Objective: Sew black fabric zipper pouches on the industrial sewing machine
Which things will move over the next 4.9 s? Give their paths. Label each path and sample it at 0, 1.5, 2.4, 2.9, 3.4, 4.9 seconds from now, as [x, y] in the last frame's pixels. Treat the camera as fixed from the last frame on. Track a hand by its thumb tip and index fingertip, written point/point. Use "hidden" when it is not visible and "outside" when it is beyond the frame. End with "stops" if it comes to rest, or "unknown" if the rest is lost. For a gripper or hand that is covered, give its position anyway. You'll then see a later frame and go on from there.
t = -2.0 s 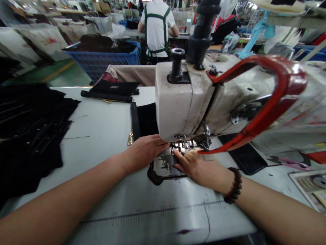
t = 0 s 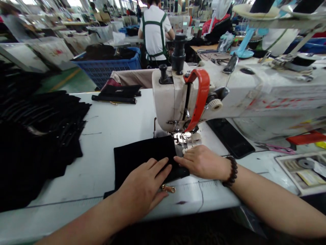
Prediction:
black fabric zipper pouch: [140, 160] [143, 156] [142, 157] [142, 152] [142, 141] [143, 132]
left hand: [169, 191]/[171, 168] [175, 178]/[176, 165] [169, 173]/[177, 167] [167, 171]/[176, 163] [165, 158]/[173, 150] [167, 149]/[173, 146]
right hand: [183, 163]/[174, 158] [186, 175]/[181, 166] [182, 174]/[183, 174] [181, 166]/[180, 167] [179, 150]/[177, 152] [187, 149]/[188, 147]

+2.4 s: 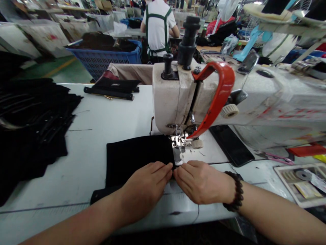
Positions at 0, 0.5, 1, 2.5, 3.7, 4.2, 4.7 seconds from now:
black fabric zipper pouch: [135, 160] [136, 154] [137, 141] [138, 132] [138, 130] stops
left hand: [165, 180]/[173, 173] [162, 177]/[172, 168] [160, 162]/[170, 154] [163, 153]/[170, 149] [164, 149]/[170, 148] [164, 148]/[168, 148] [162, 144]/[169, 147]
right hand: [178, 183]/[179, 182] [178, 173]/[177, 173] [177, 155]/[174, 156] [185, 155]/[186, 152] [178, 143]/[174, 147] [178, 140]/[170, 147] [177, 141]/[169, 146]

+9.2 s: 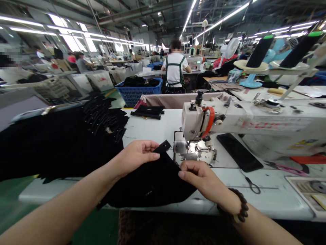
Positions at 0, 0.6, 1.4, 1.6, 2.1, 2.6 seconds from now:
black fabric zipper pouch: [150, 181] [141, 175] [151, 156] [156, 152] [148, 106] [140, 105]
left hand: [163, 158]/[164, 151] [152, 144]/[151, 142] [147, 132]/[149, 132] [149, 132]/[152, 132] [145, 102]/[143, 99] [94, 104]/[83, 88]
right hand: [178, 172]/[188, 180] [179, 162]/[178, 164] [167, 156]/[173, 161] [171, 152]/[176, 156] [168, 154]/[169, 152] [166, 162]/[165, 161]

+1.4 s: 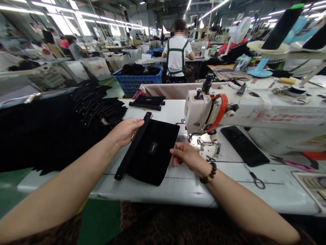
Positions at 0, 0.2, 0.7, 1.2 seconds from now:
black fabric zipper pouch: [150, 150] [155, 145] [147, 94] [137, 92]
left hand: [146, 124]/[148, 124] [148, 124]/[151, 123] [143, 90]/[141, 87] [80, 89]/[65, 68]
right hand: [168, 150]/[174, 155] [172, 145]/[178, 149] [169, 147]/[169, 144] [166, 155]/[165, 154]

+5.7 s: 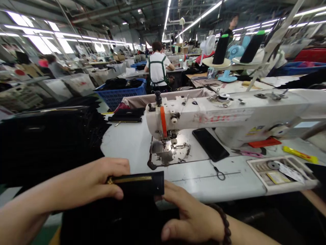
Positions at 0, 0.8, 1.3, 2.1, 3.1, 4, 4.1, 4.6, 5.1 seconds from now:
black fabric zipper pouch: [120, 212] [145, 196] [137, 207] [139, 199] [144, 205] [144, 200] [145, 199] [147, 197] [132, 184]
left hand: [120, 193]/[116, 192] [152, 172]/[150, 177] [152, 180]/[150, 187] [150, 173]/[145, 175] [152, 167]/[152, 169] [156, 168]/[152, 170] [156, 167]/[151, 170] [158, 168]/[156, 169] [145, 154]/[142, 158]
right hand: [159, 241]/[151, 205] [164, 179]/[164, 184] [157, 182]/[156, 192] [153, 172]/[154, 171] [155, 169]/[154, 174] [157, 173]/[156, 176] [157, 172]/[157, 175] [158, 168]/[160, 172] [160, 175]/[162, 171]

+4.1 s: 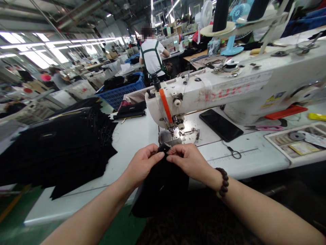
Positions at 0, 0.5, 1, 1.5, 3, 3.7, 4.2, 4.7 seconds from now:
black fabric zipper pouch: [160, 184] [162, 182] [145, 172] [146, 172] [158, 149] [158, 149] [151, 163] [153, 169]
left hand: [166, 153]/[161, 157] [168, 154]/[166, 155] [153, 143]/[151, 147] [159, 142]/[158, 147] [168, 127]/[174, 125] [167, 127]/[172, 126] [161, 139]/[162, 139] [164, 139]/[163, 146]
right hand: [168, 158]/[168, 161] [168, 154]/[170, 158] [172, 161]/[173, 157] [179, 160]/[164, 161] [178, 148]/[177, 150] [177, 145]/[176, 149] [168, 146]/[169, 145] [168, 146]/[166, 145]

